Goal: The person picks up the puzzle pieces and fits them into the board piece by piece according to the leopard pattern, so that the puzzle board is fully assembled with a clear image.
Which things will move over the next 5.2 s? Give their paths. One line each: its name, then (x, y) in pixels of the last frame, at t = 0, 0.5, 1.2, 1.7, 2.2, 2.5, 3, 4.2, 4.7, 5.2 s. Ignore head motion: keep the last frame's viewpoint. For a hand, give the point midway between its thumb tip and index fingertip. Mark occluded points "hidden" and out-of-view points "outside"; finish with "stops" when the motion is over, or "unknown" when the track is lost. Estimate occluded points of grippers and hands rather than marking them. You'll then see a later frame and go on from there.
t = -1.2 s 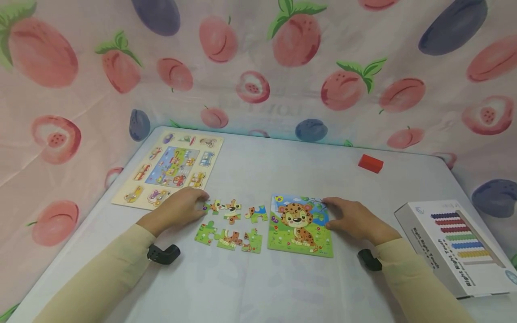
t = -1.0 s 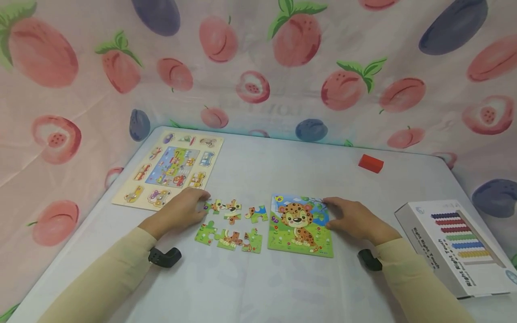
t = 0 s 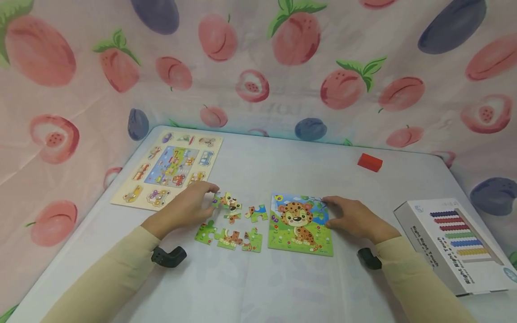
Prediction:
jigsaw piece with butterfly and leopard cheek: (223, 200) (239, 206) (265, 216) (273, 217) (279, 218) stops
left hand: (218, 199) (233, 204) (256, 213) (267, 215) (276, 217) (279, 217) (281, 216) (282, 216) (275, 213) (252, 209)

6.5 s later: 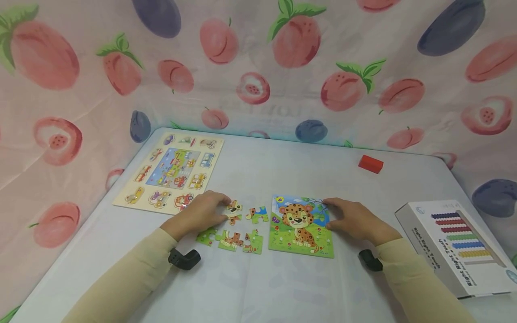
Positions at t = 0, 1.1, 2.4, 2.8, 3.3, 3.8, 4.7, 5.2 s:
jigsaw piece with leopard face: (233, 211) (237, 207) (276, 216) (283, 218) (293, 218) (297, 220) stops
left hand: (231, 210) (235, 207) (272, 213) (281, 219) (291, 221) (295, 222) stops

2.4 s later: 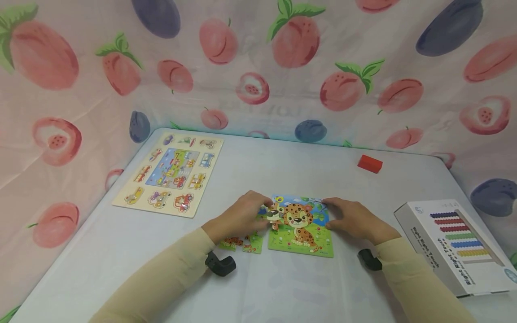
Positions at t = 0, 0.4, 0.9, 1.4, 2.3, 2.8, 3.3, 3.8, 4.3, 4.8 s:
jigsaw piece with leopard face: (275, 215) (283, 218) (293, 218) (297, 220) stops
left hand: (271, 213) (280, 218) (291, 221) (295, 222) (296, 220) (297, 220) (296, 220) (302, 220) stops

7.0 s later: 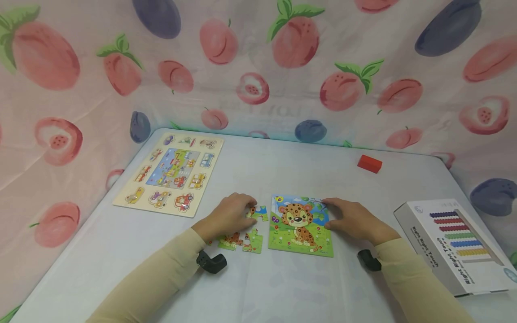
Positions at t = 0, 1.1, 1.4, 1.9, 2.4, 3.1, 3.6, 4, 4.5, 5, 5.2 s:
blue and green jigsaw piece: (258, 213) (258, 211) (259, 211) (262, 207) (281, 208) (310, 213) (317, 218) stops
left hand: (258, 213) (257, 210) (257, 210) (260, 206) (277, 209) (303, 219) (310, 225) (312, 223) stops

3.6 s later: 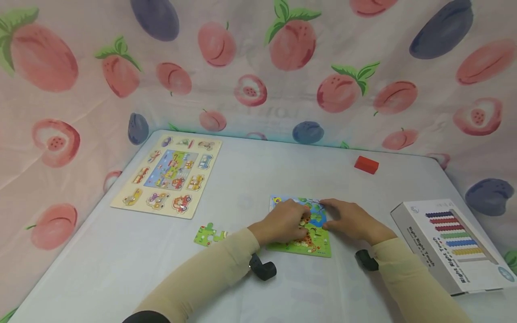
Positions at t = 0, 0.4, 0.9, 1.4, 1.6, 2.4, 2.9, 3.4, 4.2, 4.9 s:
left hand: (307, 225) (310, 224) (311, 223) (312, 223) (313, 224) (287, 222) (258, 230) (252, 240) stops

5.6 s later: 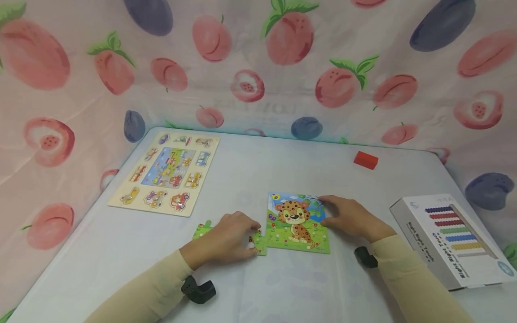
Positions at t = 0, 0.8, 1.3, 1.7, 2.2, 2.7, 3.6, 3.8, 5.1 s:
green jigsaw corner piece with leopard tail: (258, 243) (266, 240) (286, 236) (296, 236) (306, 235) (315, 237) (319, 238) stops
left hand: (259, 240) (263, 238) (285, 235) (293, 235) (300, 236) (308, 236) (313, 234) stops

